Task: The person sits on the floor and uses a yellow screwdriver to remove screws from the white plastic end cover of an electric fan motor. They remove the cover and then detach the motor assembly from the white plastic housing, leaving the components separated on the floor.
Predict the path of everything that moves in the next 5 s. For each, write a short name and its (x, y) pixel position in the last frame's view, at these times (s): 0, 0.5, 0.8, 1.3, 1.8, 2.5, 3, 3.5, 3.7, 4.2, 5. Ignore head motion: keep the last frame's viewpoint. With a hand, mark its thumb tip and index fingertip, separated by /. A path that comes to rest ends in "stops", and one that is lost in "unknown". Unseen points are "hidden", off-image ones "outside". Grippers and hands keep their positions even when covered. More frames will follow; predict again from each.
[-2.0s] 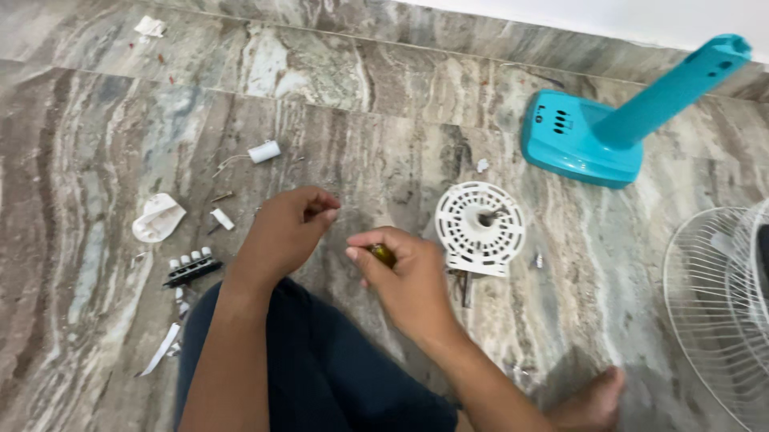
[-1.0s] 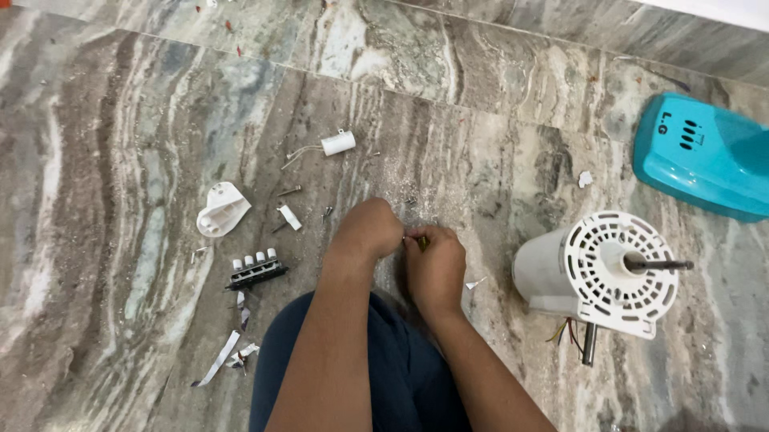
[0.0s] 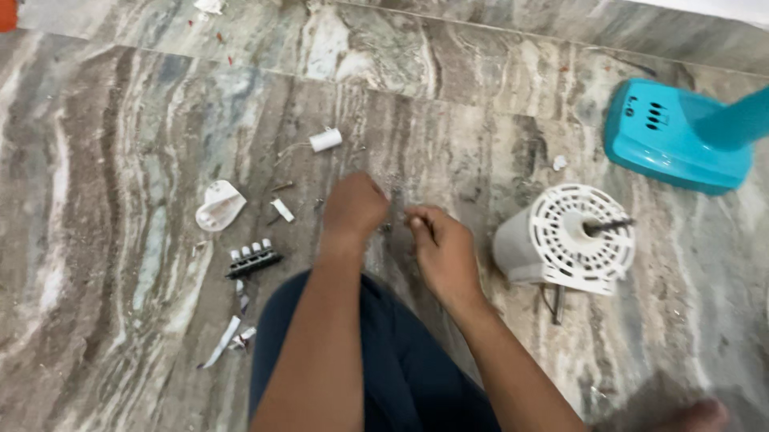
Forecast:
yellow screwdriver: (427, 224) (697, 296) outside outside (729, 256) (703, 261) (698, 262) (688, 263) (684, 263) (687, 265) (686, 257)
fan motor in white housing with vented end cover: (570, 239) (570, 239) (558, 240) (562, 232) (583, 229) (584, 255) (574, 254) stops
left hand: (377, 202)/(374, 198) (496, 207)/(488, 194) (604, 288)/(556, 209) (584, 282)/(546, 198) (610, 276)/(577, 181) (593, 311)/(608, 236) (581, 303)/(595, 230) stops
right hand: (412, 218)/(404, 211) (703, 285)/(726, 255) outside outside (741, 264)/outside (709, 268)/(742, 234) (701, 263)/(740, 230) (686, 263)/(725, 233) (680, 263)/(721, 233) (681, 265)/(721, 232) (669, 258)/(706, 226)

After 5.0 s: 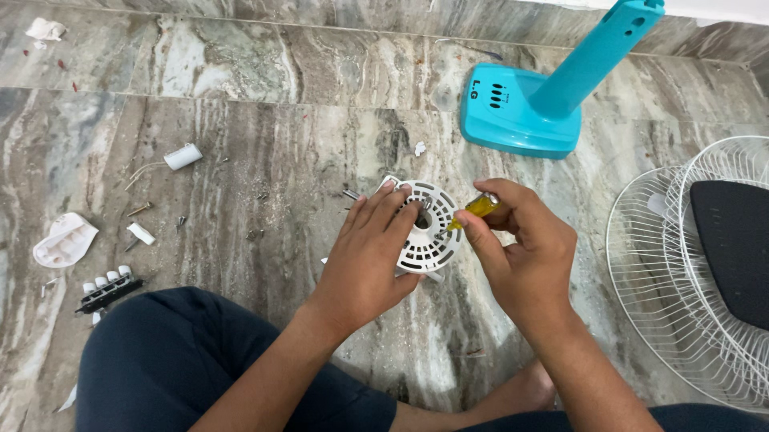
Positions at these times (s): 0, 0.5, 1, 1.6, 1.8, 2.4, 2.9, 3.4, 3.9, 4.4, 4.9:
left hand: (418, 275)/(417, 204) (418, 276)/(418, 206) (418, 276)/(420, 208) (420, 274)/(419, 206) (420, 273)/(418, 205) (418, 272)/(417, 201) (417, 273)/(416, 200) (417, 272)/(418, 200) (418, 271)/(417, 200) (418, 271)/(416, 199) (421, 228)/(415, 212)
right hand: (458, 217)/(478, 183) (461, 211)/(469, 174) (454, 212)/(470, 171) (462, 205)/(467, 166) (468, 204)/(471, 161) (455, 210)/(467, 168) (456, 213)/(464, 181) (474, 201)/(474, 169) (454, 220)/(459, 178) (466, 215)/(474, 166) (467, 211)/(473, 168)

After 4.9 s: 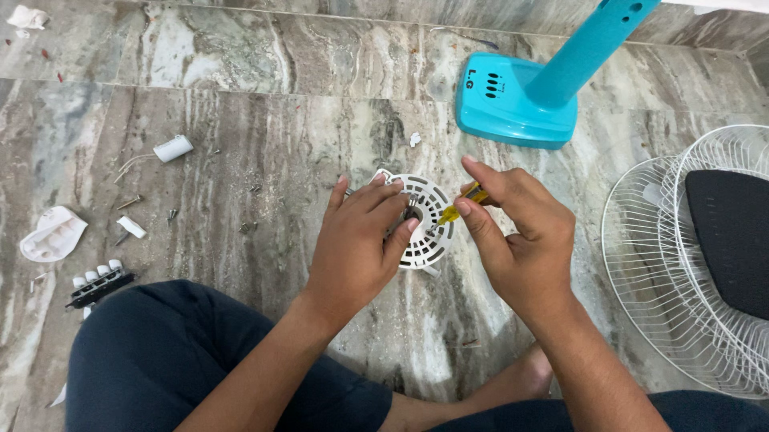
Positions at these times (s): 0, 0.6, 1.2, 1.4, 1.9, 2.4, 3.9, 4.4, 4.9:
right hand: (459, 205)/(465, 162) (455, 209)/(460, 165) (458, 212)/(479, 171) (458, 213)/(483, 189) (456, 218)/(468, 183) (458, 216)/(460, 180) (462, 208)/(470, 184) (459, 213)/(469, 186) (468, 207)/(468, 175)

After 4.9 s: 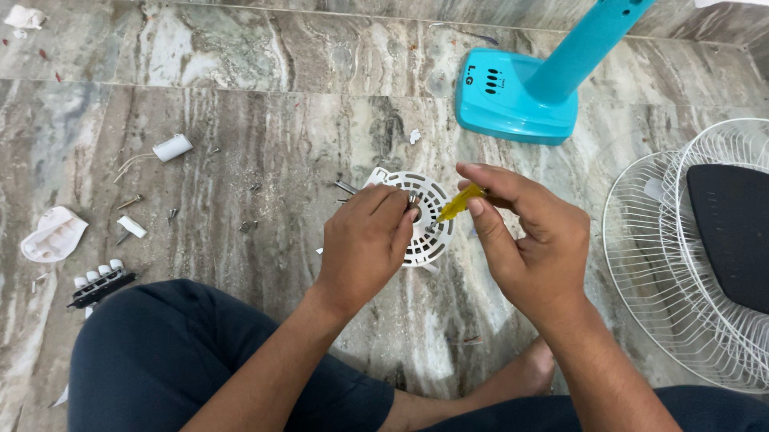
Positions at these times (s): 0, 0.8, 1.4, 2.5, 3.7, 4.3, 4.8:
right hand: (468, 202)/(468, 170) (455, 217)/(463, 190) (459, 213)/(468, 180) (467, 209)/(464, 181) (470, 209)/(467, 184) (466, 208)/(464, 178) (472, 203)/(472, 171)

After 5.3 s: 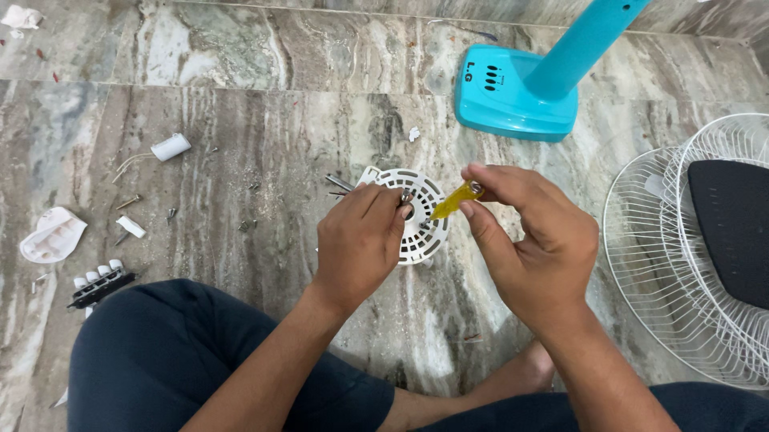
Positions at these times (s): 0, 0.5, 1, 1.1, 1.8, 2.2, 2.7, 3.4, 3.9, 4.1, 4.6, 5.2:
yellow screwdriver: (454, 200) (451, 200) (451, 204) (451, 204) (451, 209) (451, 207) (452, 205) (481, 203) (461, 230) (459, 229) (473, 221) (493, 209)
right hand: (462, 205)/(470, 174) (459, 207)/(468, 181) (463, 210)/(468, 181) (466, 209)/(467, 181) (464, 211)/(472, 188) (462, 211)/(469, 188) (465, 205)/(473, 187) (471, 203)/(451, 197) (425, 241)/(430, 227) (427, 238)/(431, 228) (431, 225)/(436, 215) (514, 184)/(517, 185)

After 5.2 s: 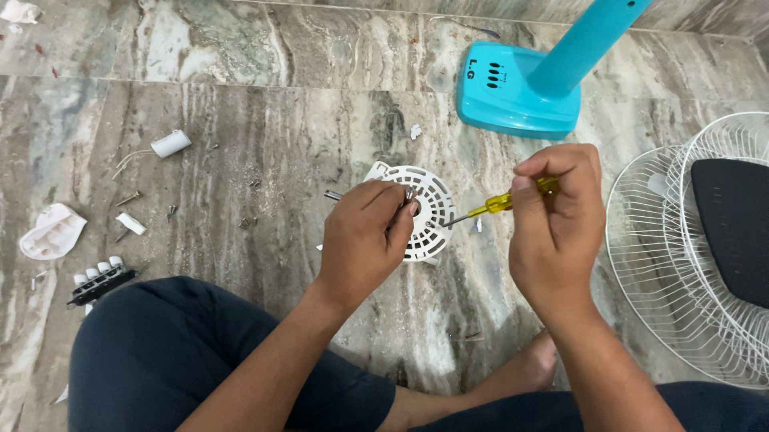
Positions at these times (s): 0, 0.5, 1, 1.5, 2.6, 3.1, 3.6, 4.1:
yellow screwdriver: (499, 203) (481, 207) (478, 209) (491, 217) (473, 227) (539, 187) (405, 204) (282, 178)
left hand: (411, 205)/(406, 200) (411, 205)/(406, 200) (411, 204)/(405, 195) (413, 211)/(417, 177) (421, 217)/(419, 217) (423, 205)/(415, 197) (362, 194)/(367, 192) (259, 176)/(267, 180)
right hand: (519, 178)/(523, 178) (491, 185)/(486, 183) (490, 186)/(486, 176) (491, 205)/(499, 196) (483, 224)/(483, 240) (495, 196)/(494, 199) (370, 207)/(369, 193) (271, 189)/(272, 173)

